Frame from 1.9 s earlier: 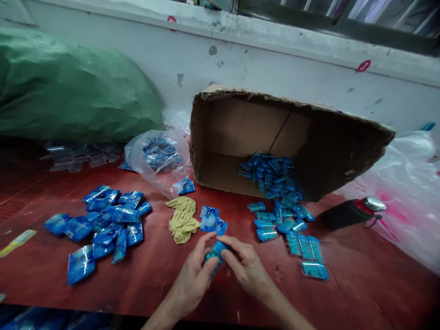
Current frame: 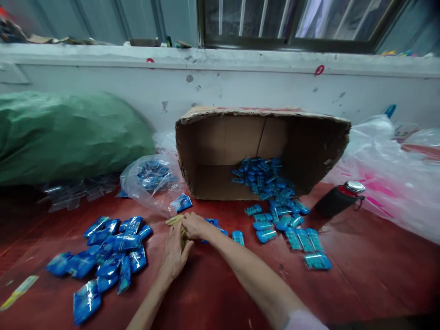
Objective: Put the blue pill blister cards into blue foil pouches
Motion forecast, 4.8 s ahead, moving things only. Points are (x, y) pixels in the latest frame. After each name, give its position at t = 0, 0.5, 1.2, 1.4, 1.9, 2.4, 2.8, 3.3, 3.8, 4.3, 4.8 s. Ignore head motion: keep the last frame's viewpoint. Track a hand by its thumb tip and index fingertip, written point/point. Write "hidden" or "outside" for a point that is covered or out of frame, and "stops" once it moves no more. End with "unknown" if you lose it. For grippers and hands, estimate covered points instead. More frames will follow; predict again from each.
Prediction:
blue pill blister card: (238, 239) (238, 239) (238, 239) (238, 239) (238, 239) (238, 239) (238, 239) (233, 239) (231, 250) (225, 255) (222, 263)
blue foil pouch: hidden hidden (208, 257) (207, 256) (209, 265) (206, 267) (209, 265) (208, 272) (207, 267) stops
crumpled yellow cloth: (178, 225) (186, 221) (189, 230) stops
left hand: (191, 240)/(183, 221) (187, 223)/(189, 220) (196, 267)/(192, 251) (204, 265)/(199, 255) (207, 264)/(207, 266) (206, 262)/(206, 266) (208, 262)/(209, 265) (201, 267)/(204, 275) (200, 264)/(204, 273) (200, 263)/(202, 271) (202, 261)/(204, 262)
right hand: (185, 234)/(178, 224) (204, 240)/(204, 225) (215, 252)/(210, 251) (216, 259)/(208, 254) (209, 262)/(210, 266) (210, 260)/(209, 267) (211, 256)/(213, 267) (231, 246)/(231, 232) (234, 250)/(234, 234) (229, 261)/(231, 243) (222, 272)/(226, 254)

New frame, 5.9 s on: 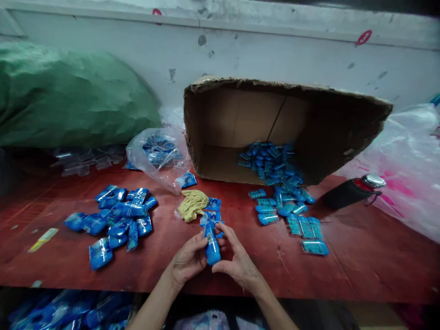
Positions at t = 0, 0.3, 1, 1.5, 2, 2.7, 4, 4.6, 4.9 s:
blue foil pouch: (212, 246) (214, 247) (214, 244) (211, 243) (210, 242) (153, 218) stops
left hand: (210, 239)/(218, 231) (212, 243)/(219, 239) (213, 240)/(218, 238) (212, 242)/(216, 241) (211, 241)/(216, 238) (188, 228)/(187, 224) (211, 230)/(210, 233) (216, 227)/(212, 228) (221, 232)/(217, 230)
right hand: (212, 271)/(219, 225) (214, 274)/(215, 226) (217, 260)/(213, 233) (218, 252)/(213, 231) (216, 253)/(213, 229) (197, 215)/(196, 210) (214, 229)/(214, 230) (216, 225)/(216, 232) (222, 224)/(222, 236)

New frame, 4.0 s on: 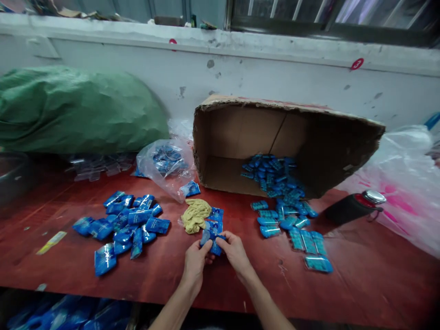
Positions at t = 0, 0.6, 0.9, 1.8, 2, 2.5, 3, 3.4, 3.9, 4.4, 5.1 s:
blue pill blister card: (318, 264) (318, 264) (318, 264) (258, 244) (251, 246) (253, 247) (242, 247) (234, 256) (226, 261) (227, 263) hidden
blue foil pouch: (214, 242) (213, 237) (221, 238) (213, 247) (214, 248) (215, 256) (210, 253) (210, 251) (208, 254) (209, 254) (218, 252)
left hand: (213, 239)/(212, 243) (218, 237)/(214, 238) (224, 242)/(219, 240) (208, 248)/(209, 252) (210, 250)/(211, 252) (212, 249)/(213, 256) (204, 248)/(207, 257) (205, 246)/(209, 254) (205, 249)/(206, 253) (207, 247)/(208, 250) (215, 248)/(215, 248)
right hand: (216, 238)/(216, 240) (218, 235)/(218, 242) (224, 234)/(224, 247) (258, 250)/(258, 239) (253, 251)/(253, 239) (220, 244)/(217, 235) (244, 250)/(244, 240) (234, 260)/(235, 249) (230, 266)/(227, 257) (223, 263)/(225, 254) (222, 266)/(223, 257)

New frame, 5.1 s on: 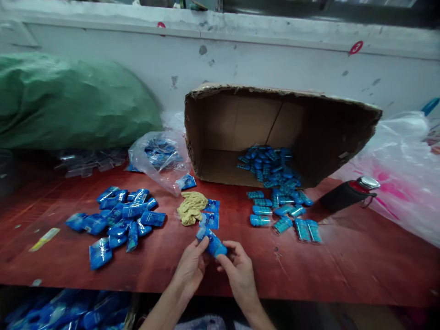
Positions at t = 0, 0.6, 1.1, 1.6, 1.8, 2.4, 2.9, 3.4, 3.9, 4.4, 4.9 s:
blue foil pouch: (212, 242) (216, 247) (212, 249) (212, 251) (213, 252) (158, 220) (162, 198) stops
blue foil pouch: hidden hidden hidden hidden hidden hidden hidden (208, 220) (207, 228) stops
left hand: (210, 238)/(210, 238) (215, 244)/(221, 236) (212, 245)/(219, 241) (214, 248)/(219, 242) (215, 247)/(221, 244) (158, 220)/(171, 214) (195, 216)/(193, 206) (197, 224)/(192, 216) (206, 229)/(207, 232) (209, 229)/(207, 231) (211, 228)/(208, 236)
right hand: (217, 255)/(219, 246) (217, 265)/(221, 229) (216, 267)/(220, 232) (215, 274)/(220, 230) (216, 272)/(219, 231) (219, 249)/(217, 231) (194, 214)/(191, 214) (216, 220)/(213, 221) (210, 229)/(208, 227) (212, 229)/(211, 235) (215, 227)/(213, 236)

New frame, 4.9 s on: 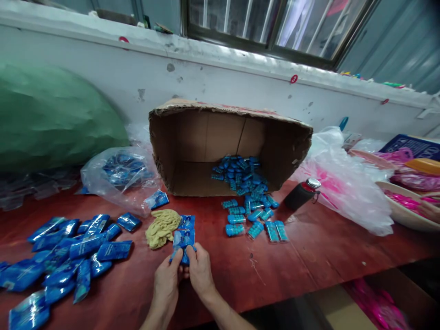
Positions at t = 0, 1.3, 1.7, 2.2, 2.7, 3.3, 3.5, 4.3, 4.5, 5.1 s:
blue pill blister card: (235, 230) (235, 230) (207, 242) (193, 244) (200, 245) (200, 249) (199, 249) (206, 249) (203, 252) (198, 262)
blue foil pouch: (181, 251) (184, 261) (181, 261) (179, 258) (176, 256) (174, 257) (175, 260) (170, 259) (174, 258) (179, 261)
left hand: (185, 249)/(183, 257) (183, 258)/(184, 264) (177, 261)/(179, 265) (173, 260)/(177, 263) (172, 257)/(174, 265) (169, 260)/(172, 267) (171, 261)/(174, 268) (166, 261)/(169, 265) (170, 260)/(173, 265) (174, 259)/(176, 260)
right hand: (190, 246)/(188, 257) (192, 249)/(191, 239) (213, 250)/(207, 236) (199, 248)/(193, 238) (206, 236)/(205, 228) (206, 242)/(206, 234) (203, 245)/(205, 236) (209, 251)/(215, 244) (205, 255)/(213, 247) (197, 268)/(203, 256)

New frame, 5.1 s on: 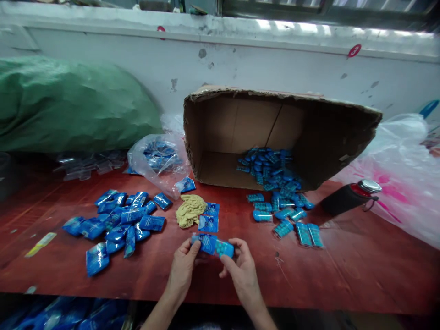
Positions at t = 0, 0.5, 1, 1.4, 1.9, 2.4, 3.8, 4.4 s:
blue foil pouch: (205, 243) (205, 245) (211, 246) (216, 253) (217, 255) (215, 255) (218, 237) (227, 234)
left hand: (201, 241)/(202, 241) (206, 241)/(206, 240) (210, 240)/(213, 239) (214, 248)/(220, 244) (216, 249)/(222, 243) (215, 253)/(222, 245) (216, 246)/(223, 255) (198, 216)/(194, 203)
right hand: (222, 253)/(228, 243) (219, 258)/(220, 247) (217, 265)/(218, 255) (222, 271)/(228, 231) (219, 280)/(221, 232) (223, 277)/(220, 238) (224, 250)/(224, 246) (236, 242)/(234, 240)

